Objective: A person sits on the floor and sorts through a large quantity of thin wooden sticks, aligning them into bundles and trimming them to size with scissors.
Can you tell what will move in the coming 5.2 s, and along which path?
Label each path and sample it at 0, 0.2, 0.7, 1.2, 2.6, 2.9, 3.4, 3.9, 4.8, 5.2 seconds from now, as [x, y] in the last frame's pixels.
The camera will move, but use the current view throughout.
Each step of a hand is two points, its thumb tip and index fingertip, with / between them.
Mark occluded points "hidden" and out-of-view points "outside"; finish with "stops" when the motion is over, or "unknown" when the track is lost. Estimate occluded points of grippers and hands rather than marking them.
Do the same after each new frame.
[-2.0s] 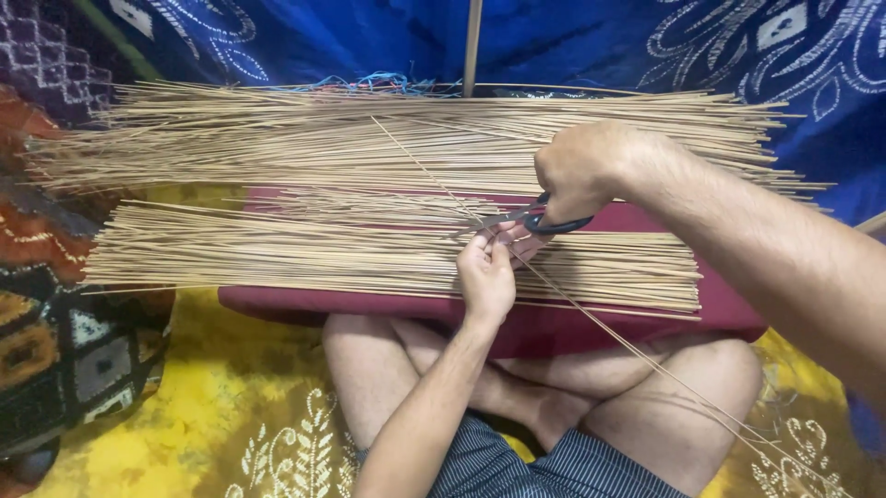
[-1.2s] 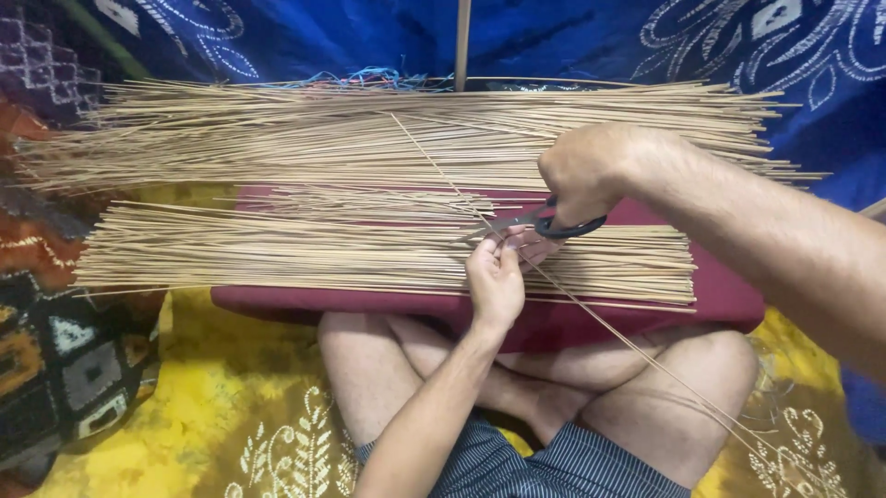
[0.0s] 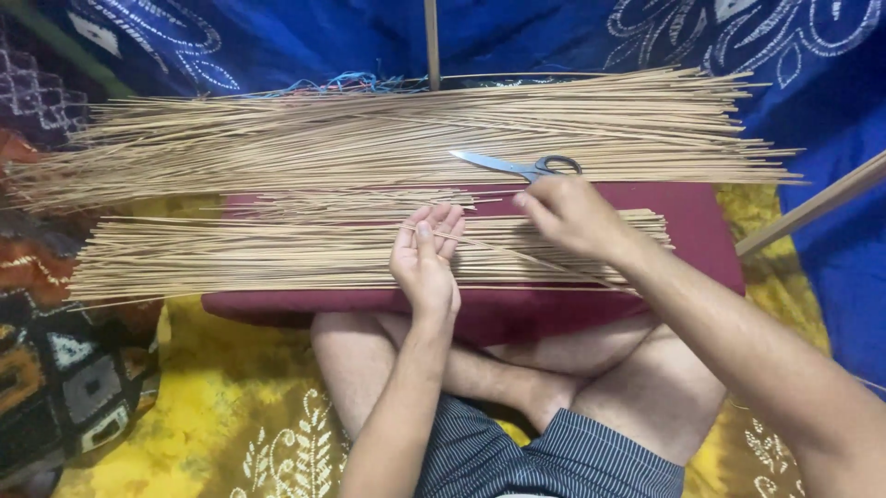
pair of thin wooden sticks: [595, 279] [625, 269] [695, 260] [628, 254] [410, 243] [409, 240] stops
left hand: [419, 225]/[425, 209] [381, 215]/[385, 199] [511, 286]/[525, 277] [455, 244]/[459, 241] [481, 239]/[484, 239] [485, 233]/[488, 235] [489, 238]/[495, 237] [490, 239]/[495, 238] [490, 238]/[488, 233] [491, 238]/[493, 224]
right hand: [526, 202]/[525, 212] [531, 239]/[524, 249] [549, 248]/[532, 249] [569, 254]/[557, 250] [662, 237]/[651, 232] [674, 228]/[674, 216] [668, 233]/[671, 221] [666, 231]/[669, 217] stops

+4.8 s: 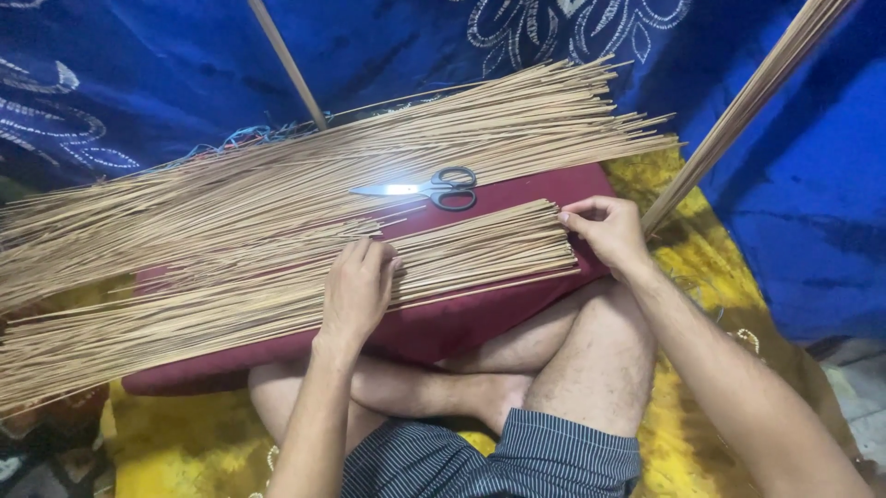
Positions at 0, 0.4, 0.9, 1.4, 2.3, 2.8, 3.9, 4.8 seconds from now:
black-handled scissors: [425, 190] [425, 190] [425, 190] [425, 190] [425, 190] [422, 196] [459, 202] [455, 207]
left hand: [398, 263]/[393, 259] [400, 262]/[397, 249] [418, 284]/[396, 244] [426, 319]/[396, 242] [416, 298]/[391, 238] [307, 238]/[310, 228] [304, 225]/[312, 220] [303, 240]/[315, 241]
right hand: [563, 220]/[566, 208] [565, 217]/[564, 205] [533, 281]/[575, 199] [551, 299]/[574, 199] [508, 224]/[508, 181] [454, 219]/[462, 190] [498, 221]/[503, 195] [490, 228]/[502, 205]

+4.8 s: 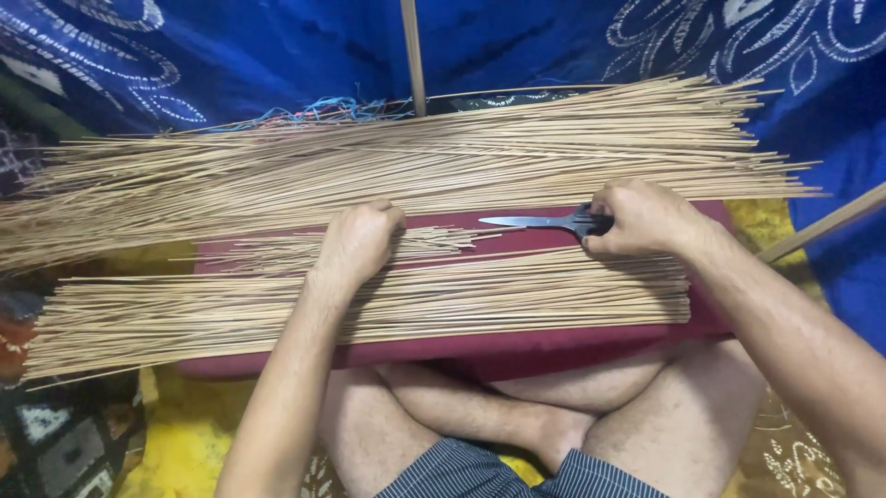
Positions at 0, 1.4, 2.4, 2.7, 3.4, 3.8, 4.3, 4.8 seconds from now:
pair of thin wooden sticks: [401, 221] [396, 210] [412, 280] [374, 285] [367, 273] [385, 271] stops
left hand: [384, 228]/[396, 230] [395, 197]/[398, 189] [504, 271]/[517, 270] [426, 287]/[435, 285] [505, 268]/[511, 274] [501, 272]/[502, 265] [482, 278]/[484, 272] [485, 286]/[490, 272]
right hand: [590, 251]/[605, 226] [577, 230]/[593, 208] [539, 280]/[544, 280] [631, 271]/[635, 262] [659, 266]/[650, 252] [686, 258]/[682, 249] [667, 265]/[666, 256] [669, 266]/[670, 257]

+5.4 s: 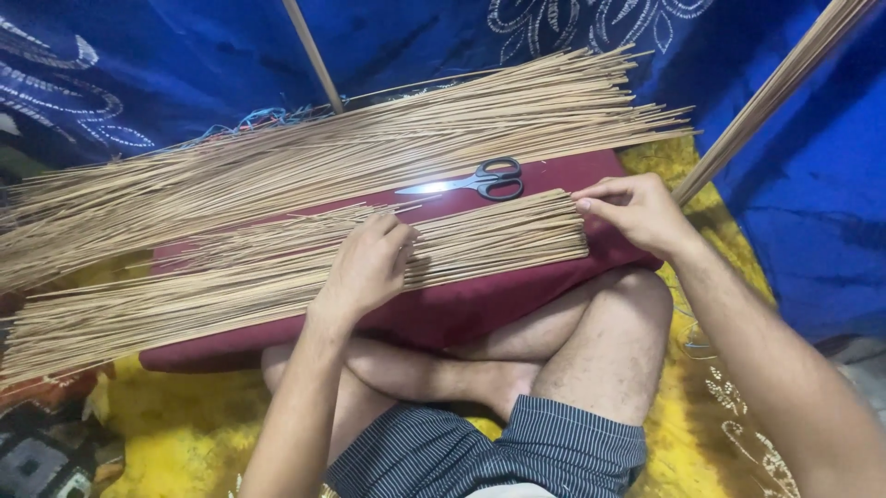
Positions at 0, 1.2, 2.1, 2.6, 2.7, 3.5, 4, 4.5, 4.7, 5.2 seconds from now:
pair of thin wooden sticks: [318, 259] [310, 325] [365, 293] [428, 287] [448, 281] [513, 293] [522, 312] [520, 319] [526, 312] [529, 307]
left hand: [407, 249]/[411, 243] [421, 284]/[413, 305] [435, 280]/[434, 280] [448, 286]/[445, 291] [439, 286]/[429, 288] [410, 294]/[400, 294] [445, 304]/[430, 302] [441, 296]/[430, 303] [421, 292]/[414, 290] [413, 272]/[383, 256]
right hand: [586, 208]/[578, 200] [609, 208]/[613, 188] [525, 264]/[527, 266] [491, 288]/[489, 291] [509, 284]/[506, 285] [509, 296]/[511, 298] [481, 308]/[477, 311] [459, 310]/[451, 305] [470, 302]/[462, 304] [476, 278]/[465, 288]

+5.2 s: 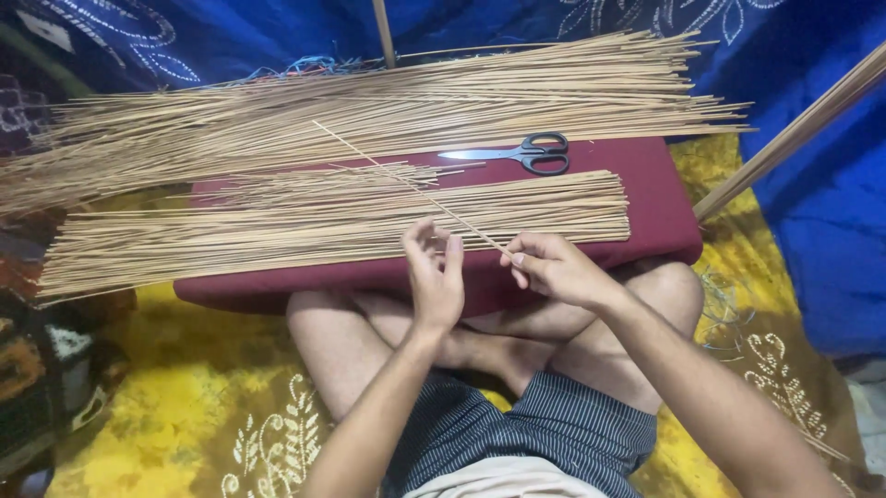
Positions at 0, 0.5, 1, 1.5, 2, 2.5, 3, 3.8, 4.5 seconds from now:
black-handled scissors: [515, 154] [515, 154] [515, 163] [506, 161] [471, 187] [463, 188] [469, 189] [504, 147] [502, 147]
pair of thin wooden sticks: [568, 290] [540, 284] [533, 282] [536, 284] [526, 281] [523, 284] [526, 282] [571, 316] [567, 241]
left hand: [456, 241]/[427, 221] [437, 209]/[451, 193] [436, 214]/[451, 200] [438, 207]/[450, 189] [442, 208]/[456, 194] [446, 215]/[460, 195] [449, 212]/[464, 195] [438, 215]/[453, 200] [323, 186]/[331, 168]
right hand: [517, 255]/[505, 264] [512, 235]/[502, 230] [550, 174]/[547, 160] [517, 194]/[553, 169] [484, 208]/[513, 178] [489, 195]/[509, 176] [496, 202]/[512, 172] [537, 165]/[538, 143] [503, 231]/[506, 249]

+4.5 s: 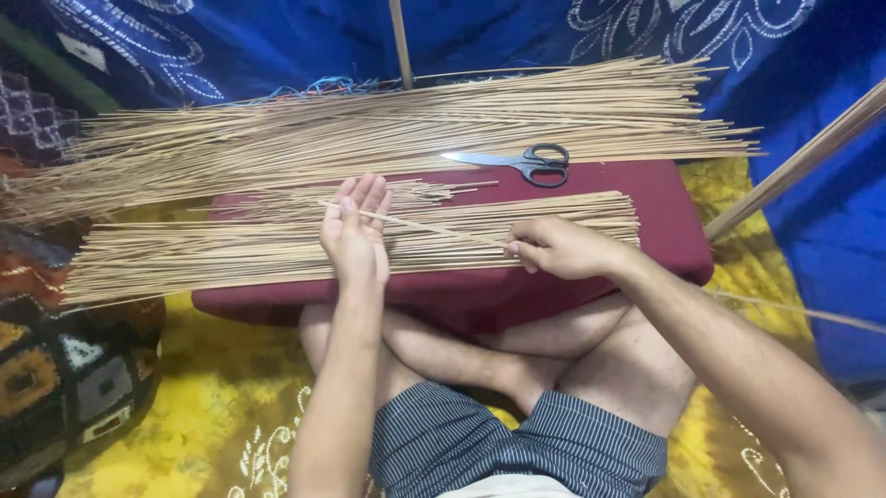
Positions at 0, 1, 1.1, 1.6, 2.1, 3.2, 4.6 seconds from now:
pair of thin wooden sticks: [581, 257] [627, 229] [629, 225] [508, 237] [420, 247] [393, 235] hidden
left hand: [342, 199]/[350, 182] [399, 244]/[393, 253] [414, 247]/[403, 253] [436, 244]/[439, 243] [482, 244]/[481, 244] [477, 227]/[474, 220] [487, 237]/[477, 204]
right hand: [518, 246]/[521, 264] [578, 234]/[559, 230] [572, 231]/[555, 229] [560, 239]/[553, 238] [532, 246]/[530, 242] [640, 215]/[643, 204] [597, 269]/[636, 206]

